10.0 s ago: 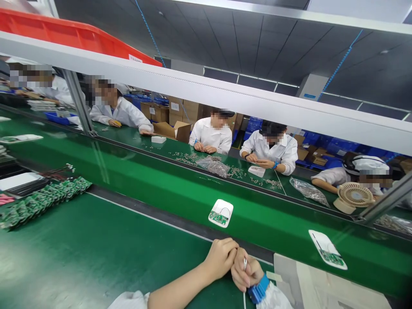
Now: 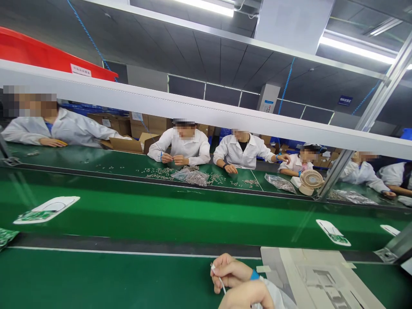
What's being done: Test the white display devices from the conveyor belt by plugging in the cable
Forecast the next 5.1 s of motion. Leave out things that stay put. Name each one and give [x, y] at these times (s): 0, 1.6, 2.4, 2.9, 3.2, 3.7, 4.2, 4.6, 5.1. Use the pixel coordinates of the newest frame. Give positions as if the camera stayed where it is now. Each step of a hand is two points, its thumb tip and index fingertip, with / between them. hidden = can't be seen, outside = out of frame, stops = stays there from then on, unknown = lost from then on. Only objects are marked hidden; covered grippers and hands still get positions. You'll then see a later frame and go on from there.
white charging cable: [221, 282] hidden [225, 295] [226, 296] [226, 294] [224, 293] [224, 295] [226, 297] [219, 299]
white display device: [46, 210] [46, 210] [46, 210] [46, 210] [46, 210] [108, 215] [118, 216] [123, 213] hidden

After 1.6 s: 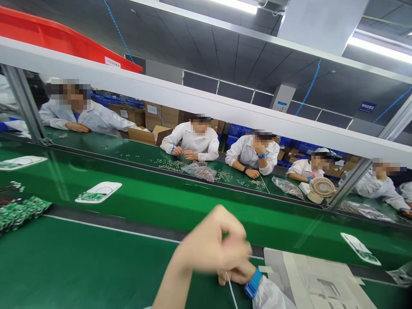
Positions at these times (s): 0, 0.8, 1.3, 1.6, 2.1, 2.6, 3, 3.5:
white display device: [99, 192] [99, 192] [99, 192] [99, 192] [129, 197] [137, 200] [142, 197] hidden

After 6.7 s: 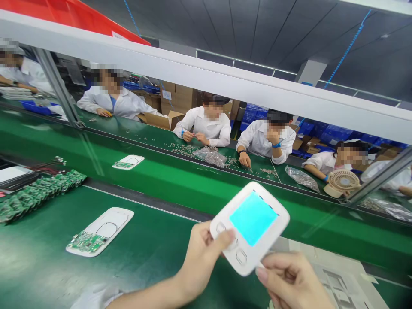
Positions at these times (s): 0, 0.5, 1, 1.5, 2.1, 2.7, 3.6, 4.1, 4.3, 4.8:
white display device: [250, 227] [196, 170] [231, 205] [276, 217] stops
left hand: [237, 234]/[239, 243] [195, 180]/[195, 180] [238, 220]/[230, 214] [213, 189]/[213, 191] [190, 184]/[185, 171] [193, 187]/[190, 185] [194, 190]/[195, 187] [204, 196]/[202, 185] [204, 196]/[203, 183] [204, 196]/[204, 186]

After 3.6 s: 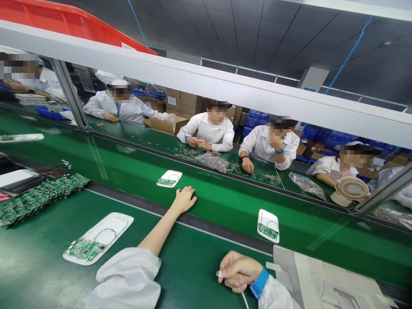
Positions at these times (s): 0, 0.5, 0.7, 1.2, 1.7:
white display device: [169, 179] [169, 179] [169, 179] [169, 179] [190, 185]
left hand: [195, 196]/[197, 193] [205, 203]/[204, 190] [206, 202]/[205, 189] [205, 202]/[205, 192] [197, 193]/[192, 186]

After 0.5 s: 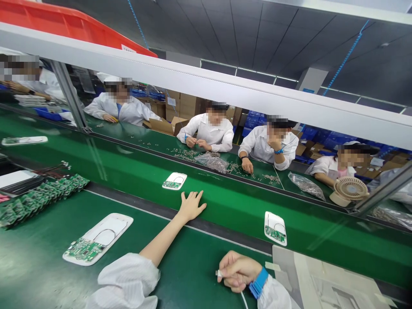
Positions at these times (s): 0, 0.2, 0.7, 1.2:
white display device: [174, 181] [174, 181] [174, 181] [190, 185]
left hand: [205, 203]/[203, 191] [205, 202]/[205, 189] [205, 203]/[205, 193] [197, 193]/[192, 186]

